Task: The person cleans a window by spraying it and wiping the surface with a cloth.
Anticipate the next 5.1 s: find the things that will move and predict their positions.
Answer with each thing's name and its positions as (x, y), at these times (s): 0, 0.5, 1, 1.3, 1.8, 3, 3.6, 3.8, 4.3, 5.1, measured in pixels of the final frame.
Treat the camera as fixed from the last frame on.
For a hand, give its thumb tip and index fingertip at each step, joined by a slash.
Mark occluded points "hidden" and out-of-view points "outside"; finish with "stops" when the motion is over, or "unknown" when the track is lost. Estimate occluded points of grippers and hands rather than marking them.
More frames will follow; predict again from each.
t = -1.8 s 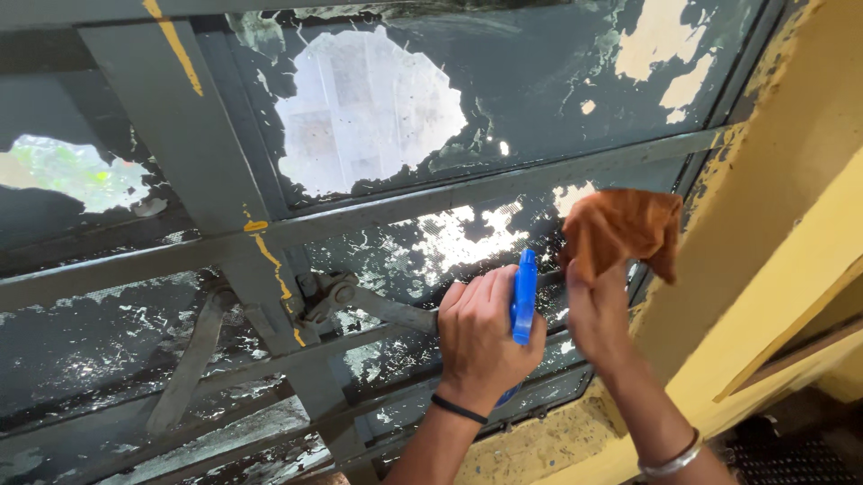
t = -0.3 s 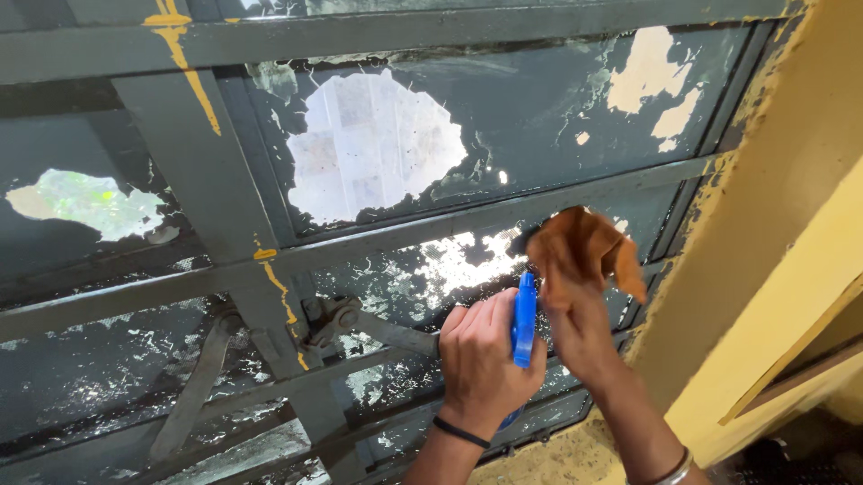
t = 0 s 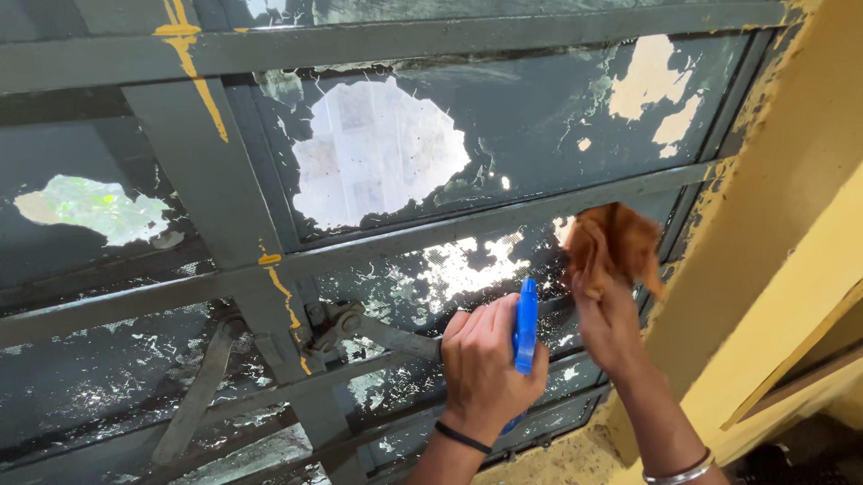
orange cloth: (612, 245) (580, 279) (573, 270) (568, 275) (590, 257) (604, 252) (598, 266) (579, 272) (583, 278) (587, 290)
right hand: (572, 274)/(564, 246) (557, 325)/(547, 290) (556, 303)/(542, 266) (562, 312)/(541, 283) (565, 291)/(555, 277) (567, 289)/(552, 261) (572, 283)/(559, 266) (549, 304)/(545, 273) (558, 286)/(547, 261) (557, 305)/(547, 277)

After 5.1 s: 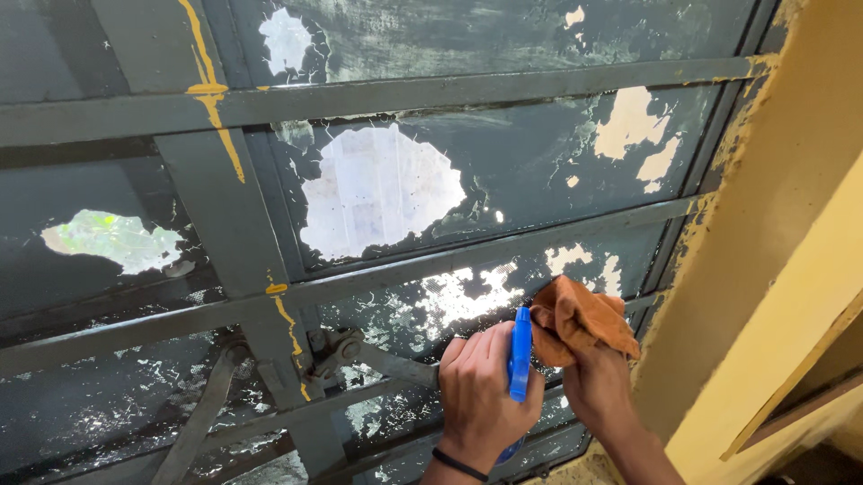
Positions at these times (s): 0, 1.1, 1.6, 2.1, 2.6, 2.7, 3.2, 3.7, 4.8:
orange cloth: (580, 321) (593, 314) (572, 312) (577, 318) (594, 302) (594, 304) (606, 311) (604, 312) (587, 297)
left hand: (531, 363)/(516, 325) (531, 363)/(514, 322) (529, 362)/(514, 325) (530, 355)/(517, 322) (532, 361)/(517, 325) (534, 362)/(516, 324) (534, 364)/(517, 325) (537, 356)/(526, 324) (536, 372)/(534, 339)
right hand: (552, 336)/(541, 308) (572, 352)/(562, 323) (539, 361)/(537, 318) (544, 379)/(539, 331) (557, 334)/(560, 349) (550, 334)/(550, 348) (577, 337)/(571, 322) (567, 339)/(566, 315) (555, 331)/(562, 292)

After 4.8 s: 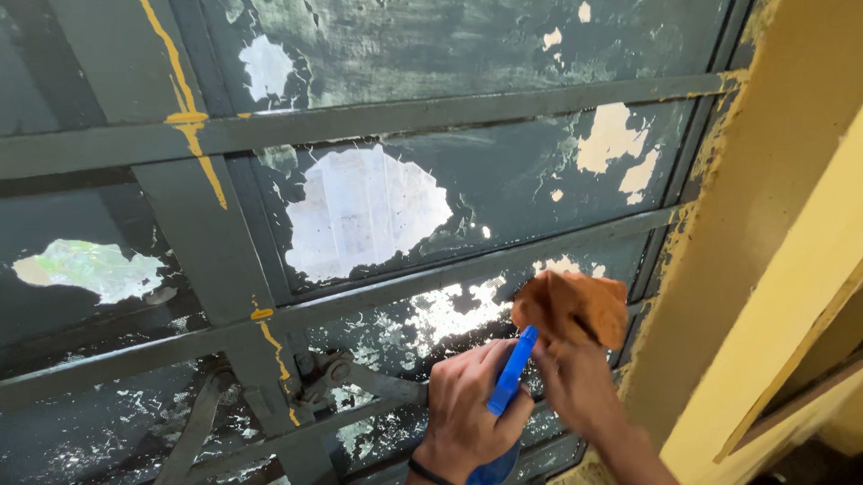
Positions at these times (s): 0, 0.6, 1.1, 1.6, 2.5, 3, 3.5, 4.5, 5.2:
blue spray bottle: (500, 400) (499, 394) (498, 392) (495, 382) (501, 391) stops
orange cloth: (572, 307) (611, 284) (573, 301) (588, 293) (589, 300) (614, 282) (603, 287) (589, 304) (576, 326)
left hand: (524, 386)/(521, 352) (525, 366)/(518, 332) (521, 365)/(515, 328) (518, 353)/(509, 341) (523, 364)/(514, 332) (524, 358)/(513, 338) (524, 360)/(515, 336) (523, 362)/(512, 348) (522, 359)/(513, 329)
right hand: (542, 342)/(548, 303) (574, 306)/(556, 288) (547, 331)/(552, 294) (564, 317)/(570, 286) (564, 332)/(556, 306) (575, 308)/(571, 293) (564, 321)/(558, 297) (560, 325)/(555, 309) (549, 353)/(545, 316)

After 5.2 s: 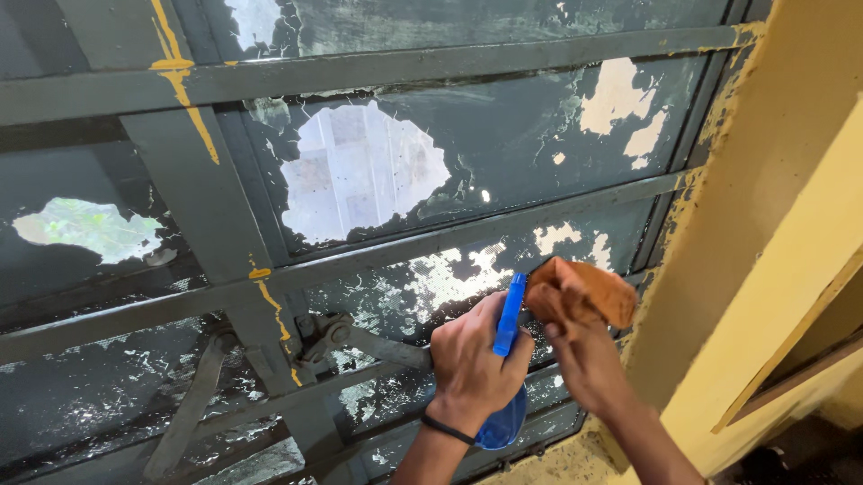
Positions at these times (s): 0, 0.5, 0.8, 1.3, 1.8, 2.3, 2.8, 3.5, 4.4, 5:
blue spray bottle: (503, 354) (500, 346) (491, 329) (379, 313) (363, 338) (366, 341) (368, 349) (369, 323) (379, 324) (387, 320)
orange cloth: (580, 294) (577, 291) (581, 293) (577, 290) (606, 270) (470, 186) (443, 185) (488, 161) (480, 193) (456, 210)
left hand: (524, 323)/(515, 295) (527, 322)/(516, 288) (517, 300)/(510, 261) (391, 258)/(393, 229) (375, 283)/(385, 265) (389, 297)/(391, 276) (394, 301)/(392, 274) (383, 265)/(384, 239) (380, 265)/(380, 242) (391, 263)/(383, 253)
right hand: (552, 320)/(549, 284) (544, 322)/(539, 301) (544, 321)/(541, 323) (543, 322)/(544, 322) (563, 302)/(544, 278) (415, 246)/(405, 221) (403, 241)/(399, 215) (453, 233)/(453, 223) (431, 226)/(428, 209) (416, 254)/(414, 225)

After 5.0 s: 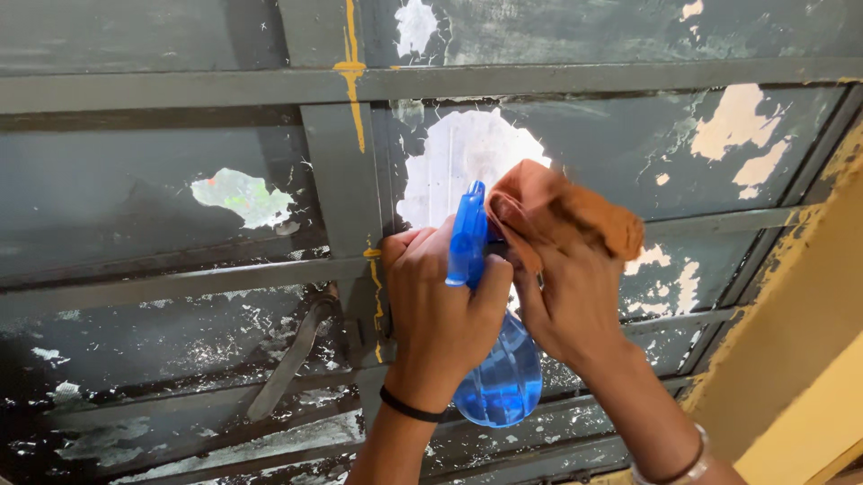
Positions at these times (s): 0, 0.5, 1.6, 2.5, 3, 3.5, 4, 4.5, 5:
blue spray bottle: (485, 310) (490, 306) (489, 304) (491, 307) (483, 303) (480, 301) (489, 304) (485, 302) (471, 294)
orange cloth: (562, 214) (587, 215) (568, 210) (641, 162) (558, 209) (586, 188) (628, 154) (588, 160) (592, 158)
left hand: (497, 256)/(488, 245) (496, 254)/(497, 231) (499, 255)/(495, 234) (497, 259)/(495, 239) (494, 258)/(488, 247) (482, 262)/(489, 233) (490, 266)/(494, 235) (488, 261)/(488, 234) (479, 252)/(473, 227)
right hand: (516, 251)/(514, 224) (550, 268)/(547, 251) (533, 259)/(547, 274) (603, 185)/(586, 193) (521, 265)/(533, 269) (539, 234)/(544, 237) (576, 203)/(581, 213) (536, 214)/(537, 208) (543, 207)/(532, 211)

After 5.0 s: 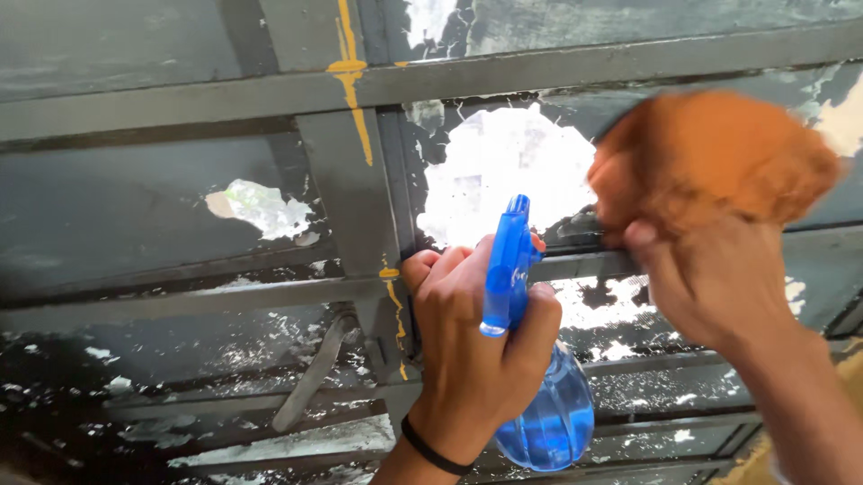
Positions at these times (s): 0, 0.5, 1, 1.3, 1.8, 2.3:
blue spray bottle: (527, 338) (537, 345) (558, 362) (553, 360) (548, 363) (600, 480)
orange cloth: (711, 164) (720, 174) (725, 196) (750, 200) (724, 326) (759, 382)
left hand: (542, 288)/(537, 253) (554, 296)/(551, 263) (573, 303)/(579, 270) (572, 304)/(579, 269) (568, 303)/(583, 277) (617, 452)/(622, 392)
right hand: (633, 225)/(616, 224) (633, 237)/(638, 227) (638, 270)/(654, 279) (664, 258)/(674, 278) (711, 359)/(695, 341) (738, 401)/(711, 363)

